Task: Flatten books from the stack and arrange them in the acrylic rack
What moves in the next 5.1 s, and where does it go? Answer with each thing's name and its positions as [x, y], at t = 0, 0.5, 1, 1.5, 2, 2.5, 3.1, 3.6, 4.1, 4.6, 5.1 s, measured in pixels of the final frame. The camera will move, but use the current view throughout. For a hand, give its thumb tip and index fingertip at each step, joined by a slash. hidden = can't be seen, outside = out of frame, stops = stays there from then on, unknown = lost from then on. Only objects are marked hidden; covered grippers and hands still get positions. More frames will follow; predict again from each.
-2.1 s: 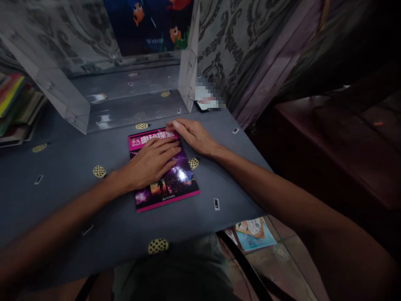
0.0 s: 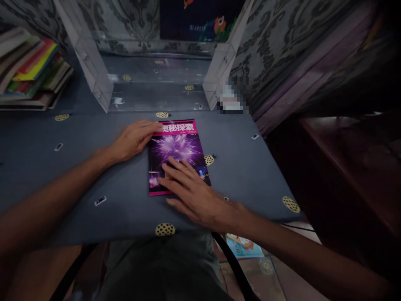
pink and purple book: [177, 156] [177, 156] [177, 156] [177, 156] [177, 156] [177, 156] [177, 156] [177, 156] [173, 147] [164, 141] [146, 142]
left hand: [154, 134]/[165, 132] [154, 134]/[165, 131] [154, 134]/[164, 131] [173, 161]/[179, 149] [186, 191]/[204, 182] [176, 181]/[199, 174] [178, 181]/[199, 175] [171, 160]/[177, 145] [147, 130]/[145, 113] [142, 125]/[148, 119] [134, 118]/[136, 116]
right hand: [166, 201]/[153, 182] [184, 183]/[174, 164] [179, 129]/[173, 120] [188, 121]/[180, 119] [189, 122]/[182, 119] [187, 126]/[180, 121] [192, 143]/[185, 132] [200, 162]/[188, 147] [197, 161]/[188, 146] [184, 147]/[179, 133] [164, 136]/[163, 133]

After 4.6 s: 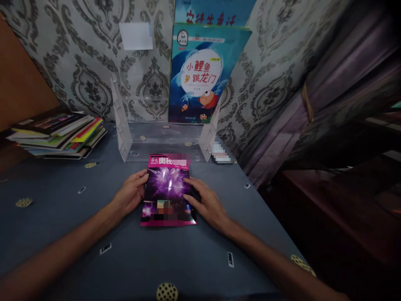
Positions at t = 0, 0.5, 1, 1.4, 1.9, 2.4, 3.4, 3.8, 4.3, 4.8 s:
pink and purple book: [169, 189] [156, 189] [153, 195] [152, 199] [152, 202] stops
left hand: [152, 175]/[157, 170] [147, 169]/[148, 167] [150, 170]/[151, 162] [173, 209]/[165, 176] [169, 215]/[167, 179] [171, 217]/[167, 180] [165, 206]/[168, 186] [165, 204]/[168, 188] [165, 206]/[166, 187] [167, 211]/[167, 186]
right hand: [185, 194]/[181, 181] [169, 186]/[168, 182] [162, 208]/[162, 203] [164, 202]/[160, 199] [172, 186]/[166, 195] [182, 177]/[171, 186] [183, 173]/[167, 188] [184, 172]/[168, 188] [182, 175]/[169, 187] [179, 180]/[171, 187]

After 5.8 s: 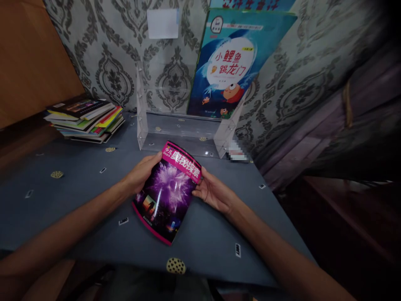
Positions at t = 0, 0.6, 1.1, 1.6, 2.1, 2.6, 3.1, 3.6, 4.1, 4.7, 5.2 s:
pink and purple book: [167, 191] [191, 148] [176, 194] [176, 193] [176, 194] [175, 197] [180, 214] [184, 233] [196, 208] [195, 160] [192, 164]
left hand: [168, 150]/[172, 162] [160, 128]/[176, 132] [175, 196]/[177, 192] [176, 198]/[178, 186] [175, 196]/[177, 186] [178, 201]/[179, 188] [180, 244]/[183, 206] [150, 269]/[188, 241] [178, 180]/[184, 181] [180, 142]/[185, 152] [176, 149]/[175, 165]
right hand: [195, 167]/[188, 170] [228, 155]/[225, 146] [203, 220]/[185, 217] [183, 185]/[174, 177] [186, 199]/[180, 182] [194, 226]/[187, 208] [203, 230]/[195, 224] [206, 259]/[197, 226] [224, 230]/[209, 206] [209, 165]/[200, 158] [207, 168]/[198, 158]

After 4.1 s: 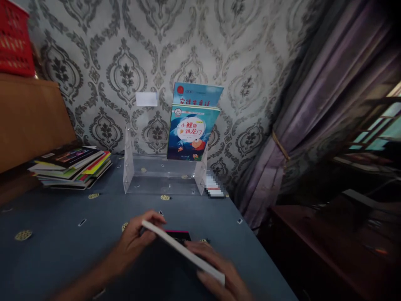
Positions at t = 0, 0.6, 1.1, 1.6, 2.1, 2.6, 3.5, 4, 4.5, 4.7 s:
pink and purple book: [175, 255] [175, 202] [172, 205] [173, 205] [174, 203] [173, 203] [171, 201] stops
left hand: [157, 227]/[164, 225] [159, 187]/[166, 194] [157, 193]/[157, 208] [163, 195]/[165, 204] [164, 192]/[167, 198] [161, 191]/[167, 196] [158, 190]/[167, 195] [158, 190]/[166, 195] [158, 190]/[165, 194] [158, 190]/[163, 193]
right hand: [202, 277]/[189, 250] [186, 206]/[180, 198] [184, 209]/[177, 199] [186, 210]/[178, 200] [187, 205]/[178, 202] [187, 203]/[179, 207] [176, 147]/[174, 144] [177, 151]/[174, 148] [194, 169]/[193, 165] [187, 190]/[185, 191]

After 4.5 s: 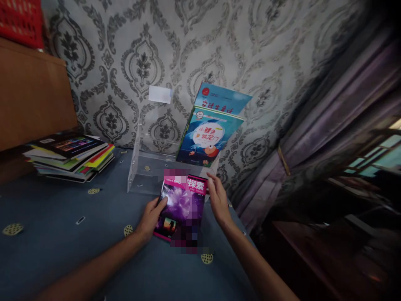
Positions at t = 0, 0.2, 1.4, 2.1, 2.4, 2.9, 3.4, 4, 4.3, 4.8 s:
pink and purple book: [182, 208] [179, 206] [208, 146] [206, 151] [202, 153] [197, 159] stops
left hand: [169, 197]/[173, 199] [169, 197]/[171, 198] [190, 145]/[185, 154] [192, 149]/[192, 150] [187, 152]/[188, 150] [184, 153]/[185, 152] [184, 157]/[181, 153] stops
right hand: [209, 179]/[205, 173] [199, 200]/[194, 199] [226, 156]/[217, 149] [221, 159]/[215, 153] [217, 162]/[212, 159] [214, 165]/[210, 161] [215, 165]/[214, 155] stops

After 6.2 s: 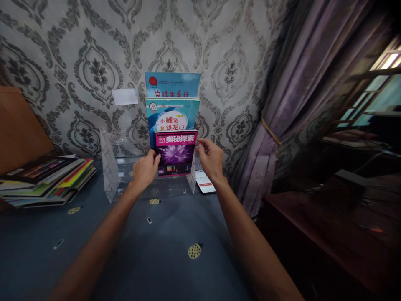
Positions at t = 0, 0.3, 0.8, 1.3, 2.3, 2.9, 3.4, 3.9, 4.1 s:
black book with blue trim: [36, 169] [36, 169] [36, 169] [33, 173] [96, 266] [113, 262] [185, 248] [191, 246] [191, 246]
left hand: [158, 156]/[155, 156] [157, 157]/[154, 157] [105, 169]/[105, 168] [49, 182]/[42, 175] [133, 297]/[141, 277] [87, 267]/[93, 251] [164, 250]/[160, 238] [149, 222]/[154, 218] [148, 224]/[154, 218]
right hand: [199, 145]/[192, 142] [199, 144]/[193, 141] [189, 147]/[185, 142] [174, 154]/[169, 149] [144, 230]/[138, 227] [147, 234]/[141, 232] [186, 216]/[182, 216] [163, 261]/[153, 261] [159, 249]/[150, 248]

